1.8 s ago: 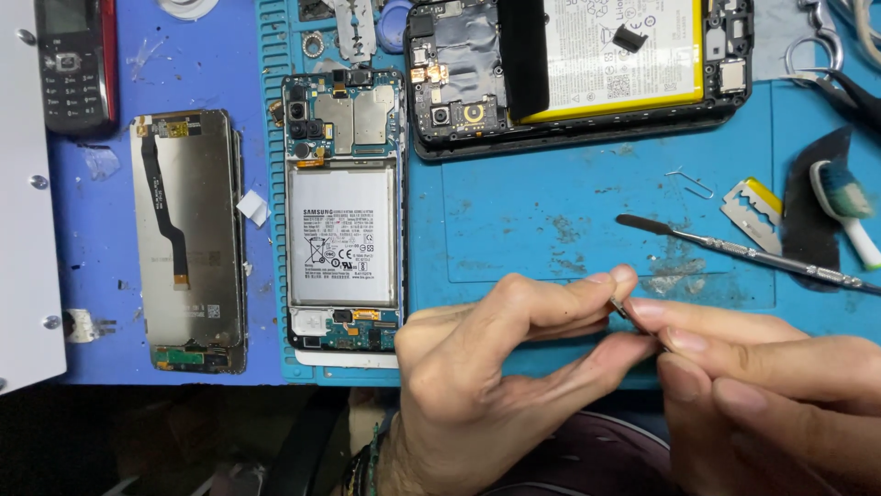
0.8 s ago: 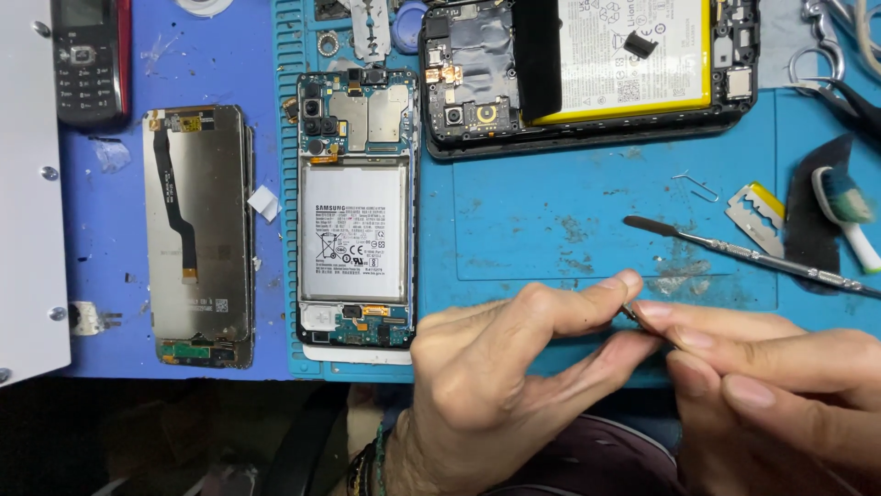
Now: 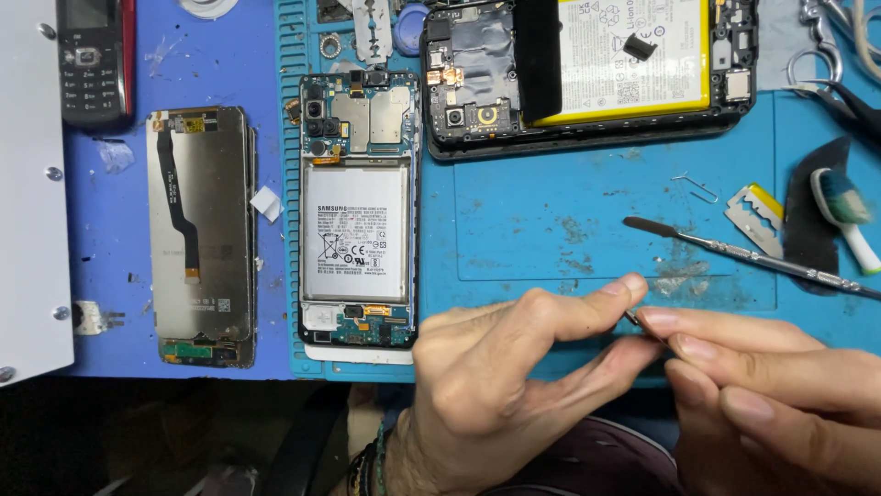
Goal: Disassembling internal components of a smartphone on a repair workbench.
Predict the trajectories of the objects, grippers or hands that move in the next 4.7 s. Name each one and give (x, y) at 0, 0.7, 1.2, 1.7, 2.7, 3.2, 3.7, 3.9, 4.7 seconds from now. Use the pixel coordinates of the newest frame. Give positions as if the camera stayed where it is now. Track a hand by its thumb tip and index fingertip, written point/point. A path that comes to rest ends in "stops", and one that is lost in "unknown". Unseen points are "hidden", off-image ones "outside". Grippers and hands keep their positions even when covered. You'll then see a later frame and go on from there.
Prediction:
small black circuit board: (632, 317) (639, 325) (638, 343) (634, 344) (634, 343) (629, 356) (622, 390) (615, 400) (593, 413)
silver metal tweezers: (684, 357) (730, 374) (737, 348) (768, 347) (751, 361) (747, 350) (762, 371) (765, 403) (771, 391)
left hand: (640, 334)/(612, 312) (644, 353)/(621, 297) (638, 372)/(655, 292) (630, 400)/(654, 298) (645, 393)/(645, 298) (640, 404)/(641, 309) (621, 437)/(644, 358) (605, 448)/(641, 379) (591, 459)/(623, 402)
right hand: (688, 397)/(742, 389) (764, 388)/(692, 347) (738, 396)/(788, 351) (782, 347)/(819, 334) (737, 373)/(802, 361) (737, 356)/(788, 338) (735, 371)/(786, 368) (751, 415)/(791, 409) (751, 401)/(793, 382)

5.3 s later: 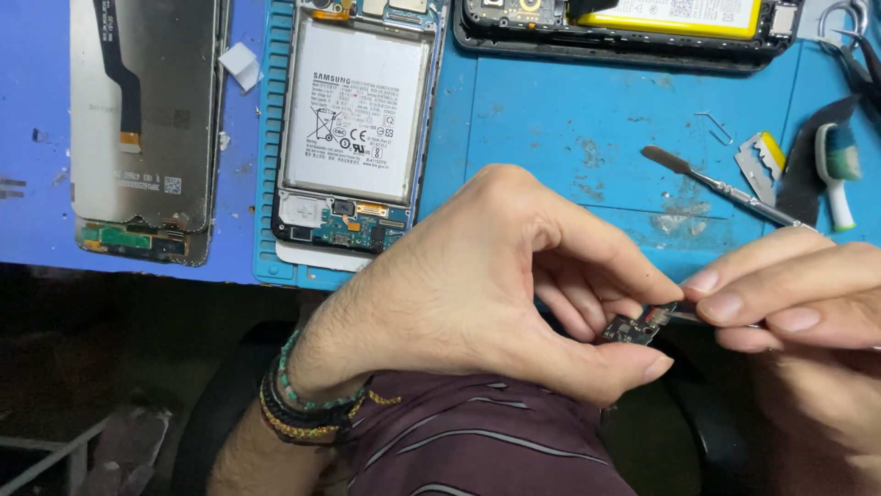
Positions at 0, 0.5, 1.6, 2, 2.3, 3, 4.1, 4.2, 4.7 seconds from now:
small black circuit board: (640, 324) (637, 332) (647, 341) (649, 334) (648, 333) (651, 341) (690, 248) (688, 248) (701, 264)
silver metal tweezers: (771, 329) (773, 324) (771, 334) (773, 330) (773, 323) (778, 333) (847, 330) (844, 326) (840, 355)
left hand: (640, 375)/(666, 318) (637, 383)/(667, 323) (638, 396)/(675, 329) (639, 385)/(678, 323) (642, 381)/(678, 319) (641, 392)/(684, 325) (692, 258)/(689, 237) (692, 256)/(687, 241) (705, 267)/(718, 285)
right hand: (746, 337)/(796, 317) (750, 339)/(795, 311) (758, 344)/(788, 324) (775, 331)/(809, 308) (753, 332)/(798, 308) (775, 333)/(809, 307) (716, 279)/(820, 284) (712, 276)/(814, 281) (715, 299)/(817, 303)

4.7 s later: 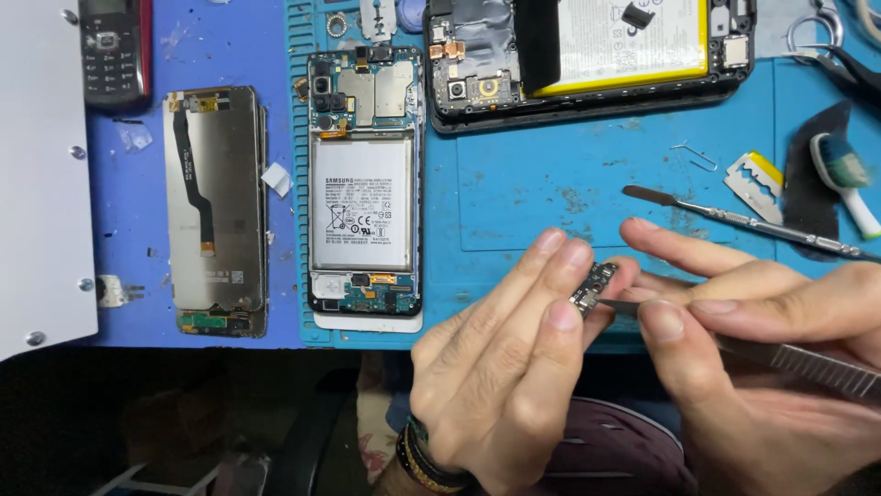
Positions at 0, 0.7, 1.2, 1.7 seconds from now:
small black circuit board: (592, 288) (581, 293) (574, 288) (575, 297)
silver metal tweezers: (768, 354) (750, 377) (736, 387) (742, 391)
left hand: (619, 286)/(579, 308) (592, 300)/(567, 322) (601, 309)/(567, 306) (601, 310)/(555, 290)
right hand: (655, 313)/(733, 306) (646, 325)/(715, 320) (635, 333)/(708, 331) (624, 333)/(677, 341)

